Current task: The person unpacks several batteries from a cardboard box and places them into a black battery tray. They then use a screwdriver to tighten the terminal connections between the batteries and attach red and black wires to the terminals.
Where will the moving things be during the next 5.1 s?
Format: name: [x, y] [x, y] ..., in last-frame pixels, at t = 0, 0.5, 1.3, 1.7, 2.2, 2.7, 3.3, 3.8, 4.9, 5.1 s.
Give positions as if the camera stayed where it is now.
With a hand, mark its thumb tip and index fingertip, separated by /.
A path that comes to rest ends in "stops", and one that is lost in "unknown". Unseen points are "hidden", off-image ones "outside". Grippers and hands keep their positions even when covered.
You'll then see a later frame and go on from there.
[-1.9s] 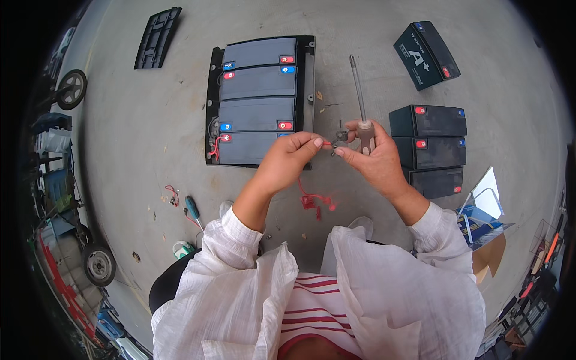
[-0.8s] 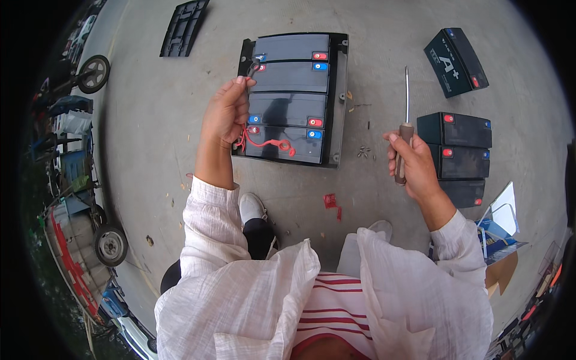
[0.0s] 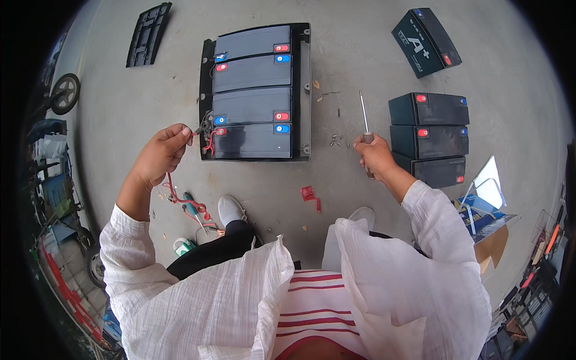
brown-handled screwdriver: [367, 133] [340, 127] [344, 122] [343, 121] [348, 113] [351, 75] [287, 71] [258, 74] [235, 64] [242, 54]
red jumper wire with terminal caps: [170, 180] [154, 215] [151, 223] [148, 230] [167, 201] [193, 179] [220, 155] [221, 143] [211, 136] [217, 122]
small silver terminal screw: hidden hidden hidden hidden hidden [320, 101] [263, 95] [241, 84] [229, 88] [233, 73]
left hand: [189, 127]/[187, 143] [145, 167]/[151, 178] [137, 179]/[145, 188] [134, 187]/[142, 196] [151, 149]/[160, 159] [203, 124]/[216, 128] [235, 102]/[251, 101] [231, 92]/[247, 87] [227, 93]/[235, 91] [229, 77]/[233, 80]
right hand: [354, 144]/[356, 144] [340, 139]/[343, 130] [344, 133]/[347, 126] [344, 132]/[348, 127] [343, 125]/[346, 124] [329, 94]/[331, 89] [265, 100]/[268, 94] [244, 86]/[247, 80] [222, 89]/[233, 84] [229, 77]/[245, 72]

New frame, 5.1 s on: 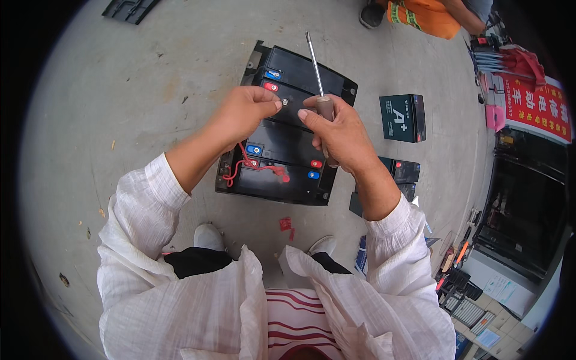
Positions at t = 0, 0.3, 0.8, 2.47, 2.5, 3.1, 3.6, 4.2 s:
brown-handled screwdriver: [322, 97] [330, 100] [322, 92] [314, 73] [314, 73] [303, 63] [298, 62] [298, 63]
red jumper wire with terminal caps: [242, 148] [238, 126] [240, 128] [242, 126] [242, 126] [247, 138] stops
small silver terminal screw: [284, 103] [274, 83] [274, 82] [276, 87] [276, 87] [268, 84] [262, 85] [260, 88]
left hand: [280, 105]/[278, 108] [270, 86]/[272, 91] [274, 82]/[274, 87] [270, 90]/[269, 91] [270, 90]/[269, 91] [270, 92]/[273, 83] stops
right hand: [303, 116]/[308, 112] [351, 124]/[344, 97] [353, 109]/[338, 95] [346, 79]/[339, 60] [346, 79]/[338, 60] [322, 60]/[326, 44] [315, 51]/[323, 29] [312, 48]/[325, 24]

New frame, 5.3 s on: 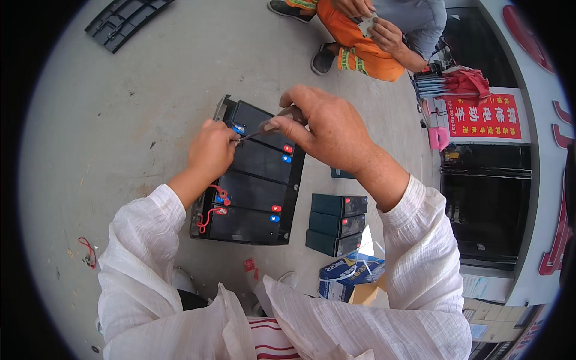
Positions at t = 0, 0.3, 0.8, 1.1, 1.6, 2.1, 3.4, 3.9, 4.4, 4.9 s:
right hand: [275, 124]/[290, 104] [285, 130]/[290, 105] [281, 120]/[295, 105] [285, 126]/[291, 107] [275, 120]/[286, 106] [276, 123]/[289, 100] [282, 117]/[295, 100] [279, 125]/[293, 106] [278, 117]/[295, 101] [278, 115]/[300, 105]

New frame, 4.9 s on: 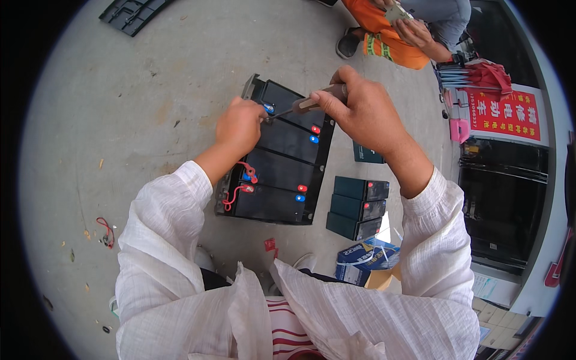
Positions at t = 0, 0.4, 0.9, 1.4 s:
right hand: [314, 96]/[335, 87] [316, 100]/[336, 95] [319, 100]/[336, 97] [315, 108]/[329, 87]

